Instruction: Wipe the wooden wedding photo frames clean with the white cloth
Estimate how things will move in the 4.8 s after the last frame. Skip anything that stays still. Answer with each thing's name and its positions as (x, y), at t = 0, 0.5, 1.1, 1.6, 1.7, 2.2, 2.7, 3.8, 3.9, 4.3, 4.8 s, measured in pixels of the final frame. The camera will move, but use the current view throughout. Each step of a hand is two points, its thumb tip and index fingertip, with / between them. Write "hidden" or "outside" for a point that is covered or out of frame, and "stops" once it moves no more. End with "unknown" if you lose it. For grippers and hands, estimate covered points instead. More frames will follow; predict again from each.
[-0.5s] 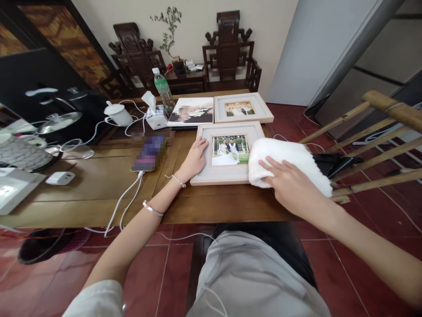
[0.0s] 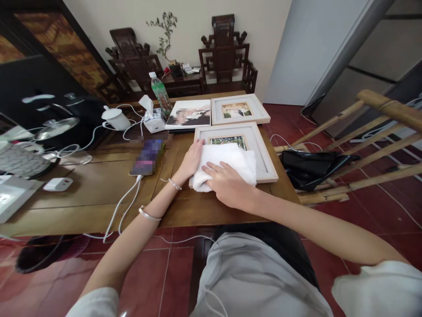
white fluffy cloth: (225, 166) (223, 128) (231, 122) (267, 132) (272, 143) (263, 130) (278, 165) (278, 169) (272, 169) (233, 171) (280, 171)
left hand: (200, 142)/(206, 141) (205, 151)/(209, 143) (198, 157)/(213, 150) stops
right hand: (214, 183)/(208, 183) (215, 137)/(207, 139) (225, 135)/(218, 135) (267, 145)/(255, 150) (273, 156)/(259, 162) (266, 143)/(251, 143) (284, 180)/(260, 181) (278, 188)/(256, 183) (267, 188)/(249, 182) (221, 190)/(212, 188) (277, 191)/(256, 187)

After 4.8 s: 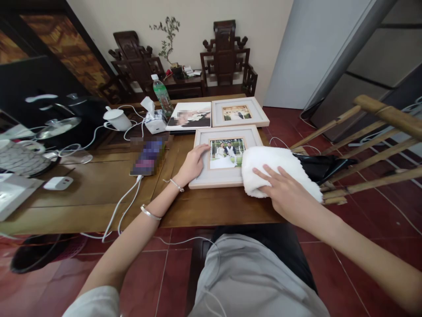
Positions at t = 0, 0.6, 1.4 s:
white fluffy cloth: (278, 173) (223, 167) (218, 129)
left hand: (198, 159)/(212, 149) (199, 145)/(205, 141) (198, 160)/(214, 153)
right hand: (275, 193)/(255, 189) (209, 184)/(202, 183) (207, 139)/(203, 140)

